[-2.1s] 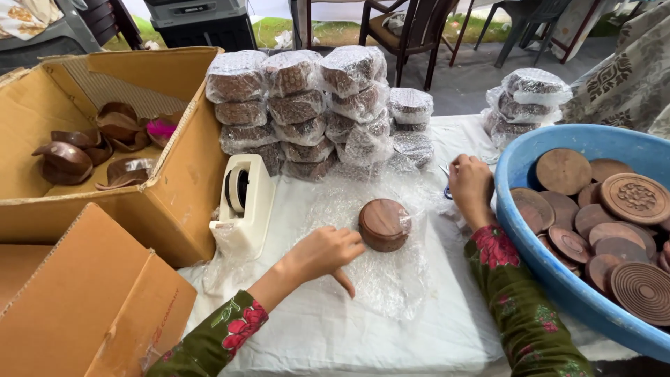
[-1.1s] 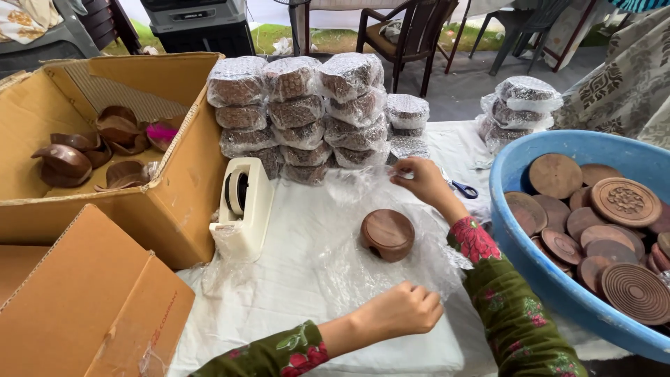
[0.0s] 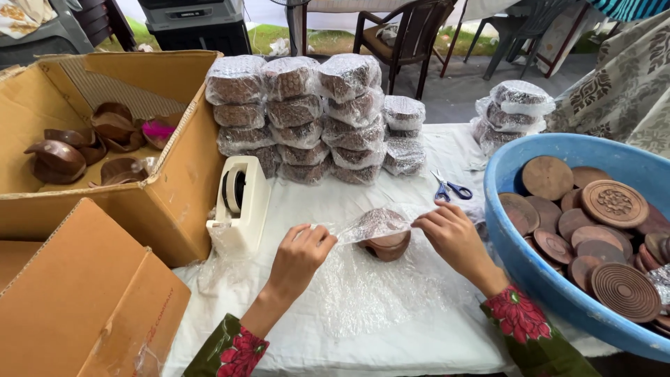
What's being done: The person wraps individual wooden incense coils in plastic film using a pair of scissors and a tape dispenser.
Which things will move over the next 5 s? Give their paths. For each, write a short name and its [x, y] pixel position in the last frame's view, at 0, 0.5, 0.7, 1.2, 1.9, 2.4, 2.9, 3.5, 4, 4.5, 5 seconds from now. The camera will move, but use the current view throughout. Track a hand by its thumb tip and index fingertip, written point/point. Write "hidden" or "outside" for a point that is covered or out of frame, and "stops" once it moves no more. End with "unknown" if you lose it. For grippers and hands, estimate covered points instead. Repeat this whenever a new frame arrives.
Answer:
bubble wrap sheet: [377, 267] [381, 269] [381, 271] [383, 265] [386, 265] [387, 267] [384, 264] [379, 266] [374, 265] [372, 262] [367, 240]
left hand: [322, 243]/[329, 241] [375, 278]/[358, 218] [410, 263]/[400, 207] [404, 256]/[394, 215] [405, 256]/[393, 216] [405, 256]/[393, 217] [405, 256]/[394, 218] [406, 256]/[393, 219] [409, 352]/[399, 286] [390, 321]/[393, 318] [396, 262]/[395, 252]
right hand: [421, 229]/[416, 224] [421, 249]/[417, 240] [421, 248]/[418, 240] [427, 236]/[419, 197] [431, 211]/[431, 201] [428, 224]/[433, 204] [480, 197]/[463, 183] [397, 222]/[390, 202] [392, 229]/[388, 206] [390, 229]/[387, 205] [397, 238]/[383, 226]

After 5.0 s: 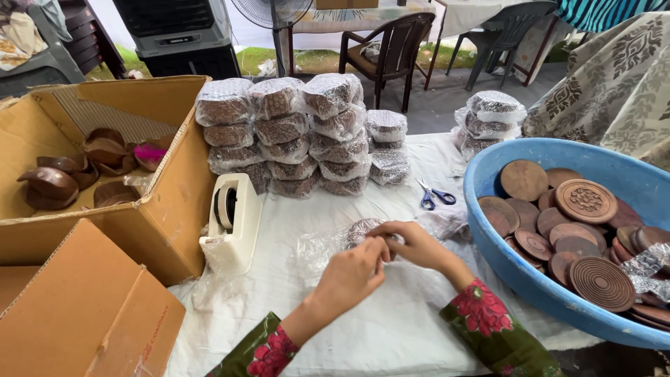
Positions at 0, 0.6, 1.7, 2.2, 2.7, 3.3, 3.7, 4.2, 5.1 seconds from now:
bubble wrap sheet: [354, 247] [367, 245] [365, 249] [365, 245] stops
left hand: [382, 266]/[380, 256] [369, 252]/[352, 226] [382, 239]/[371, 207] [375, 237]/[371, 220] [375, 238]/[370, 220] stops
right hand: [383, 244]/[370, 233] [384, 246]/[382, 240] [380, 235]/[378, 235] [404, 231]/[399, 229] [414, 222]/[413, 216] [416, 228]/[416, 204] [420, 211]/[416, 196] [420, 218]/[413, 210] [410, 232]/[417, 217]

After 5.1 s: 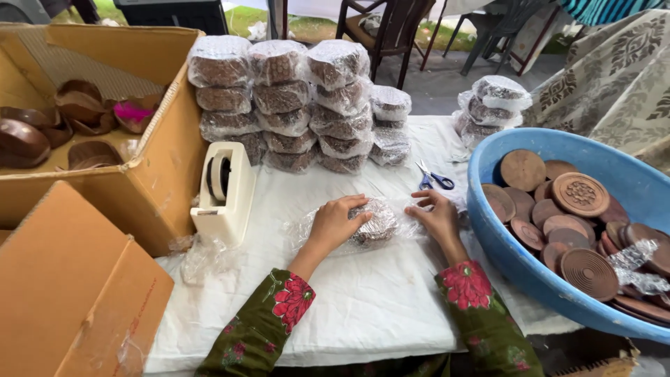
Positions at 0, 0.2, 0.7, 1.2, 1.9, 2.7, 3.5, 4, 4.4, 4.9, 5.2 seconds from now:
bubble wrap sheet: [366, 224] [365, 223] [354, 227] [340, 228] [340, 229] [358, 226] [354, 228] [351, 227] [342, 229] [345, 228] [357, 222]
left hand: [370, 216]/[367, 201] [368, 213]/[365, 203] [364, 217]/[360, 200] [313, 220]/[310, 213] [382, 224]/[373, 191] [370, 215]/[365, 206] [354, 217]/[349, 201] [330, 184]/[328, 183] [391, 239]/[382, 201] [396, 245]/[381, 204] [389, 241]/[378, 204]
right hand: [407, 210]/[414, 196] [411, 208]/[417, 180] [372, 215]/[365, 194] [373, 214]/[365, 194] [378, 215]/[370, 195] [382, 207]/[374, 199] [382, 207]/[378, 199] [380, 208]/[375, 200] [388, 206]/[381, 198] [401, 249]/[464, 228] [254, 201]/[251, 185]

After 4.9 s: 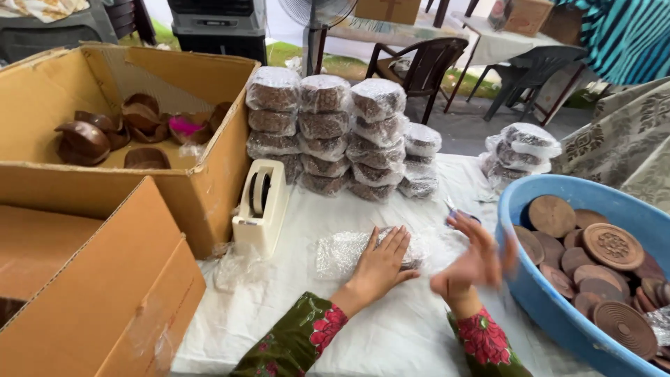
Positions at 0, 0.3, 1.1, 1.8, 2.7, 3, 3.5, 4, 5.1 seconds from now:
bubble wrap sheet: [368, 253] [380, 249] [389, 252] [390, 254] [386, 252] [386, 252] [386, 252] [386, 251] [380, 249]
piece of clear tape: hidden hidden hidden [241, 222] [224, 244] [226, 248] [232, 250] stops
right hand: [435, 274]/[500, 259] [295, 217]/[292, 202] [251, 202]/[239, 213] [257, 209]/[242, 218] [241, 246]/[227, 243] [244, 246]/[233, 245] [242, 241]/[253, 238] [244, 245]/[240, 240] [239, 250]/[239, 253]

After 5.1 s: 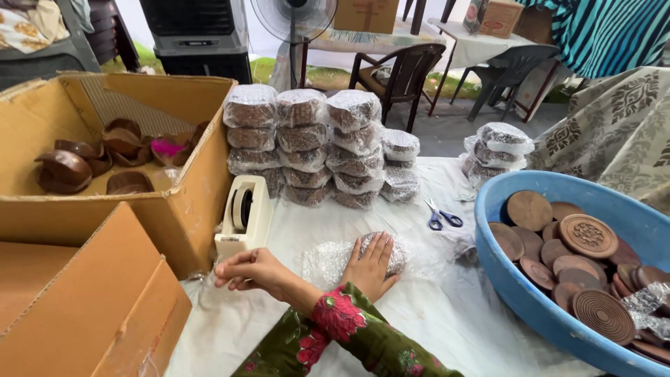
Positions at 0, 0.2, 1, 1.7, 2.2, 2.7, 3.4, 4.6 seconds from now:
piece of clear tape: [213, 281] [228, 285] [375, 235] [373, 236] [374, 238] [376, 236] [377, 237] [369, 242]
left hand: [398, 277]/[388, 238] [403, 282]/[385, 238] [378, 250]/[370, 241] [375, 241]/[368, 239] [376, 243]/[369, 244] [377, 245]/[368, 246] [375, 246]/[370, 237] [368, 248]/[357, 233]
right hand: [221, 275]/[222, 278] [236, 277]/[236, 279] [382, 231]/[380, 234] [380, 233]/[377, 236] [379, 235]/[378, 236] [380, 232]/[378, 231] [385, 228]/[383, 224] [378, 245]/[373, 240]

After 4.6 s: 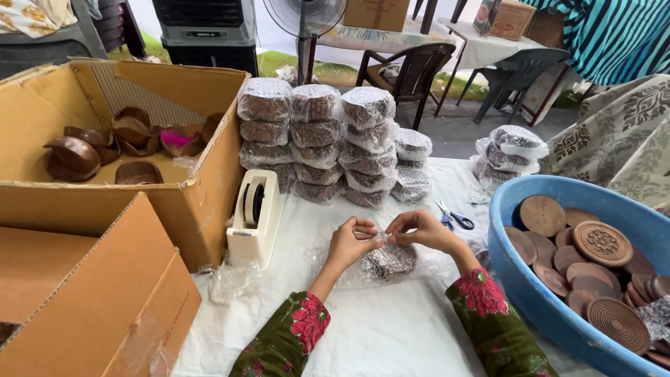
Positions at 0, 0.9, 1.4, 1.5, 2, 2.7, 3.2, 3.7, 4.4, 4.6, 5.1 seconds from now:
bubble wrap sheet: [382, 259] [382, 259] [381, 257] [382, 258] [380, 257] [378, 255] [377, 257] [381, 260] [377, 258] [377, 259] [363, 260]
left hand: [381, 244]/[370, 228] [382, 241]/[372, 228] [380, 240]/[371, 229] [379, 240]/[371, 228] [380, 240]/[371, 229] [379, 242]/[381, 238] [387, 246]/[385, 237] [392, 254]/[388, 243] [389, 248]/[380, 230] [381, 240]/[370, 234] [340, 251]/[337, 240]
right hand: [393, 241]/[387, 236] [392, 242]/[386, 229] [391, 240]/[380, 216] [389, 238]/[381, 216] [386, 231]/[385, 222] [382, 226]/[385, 221] [380, 224]/[382, 222] [407, 209]/[405, 206] [403, 240]/[392, 232] [407, 231]/[401, 221] [388, 250]/[381, 227]

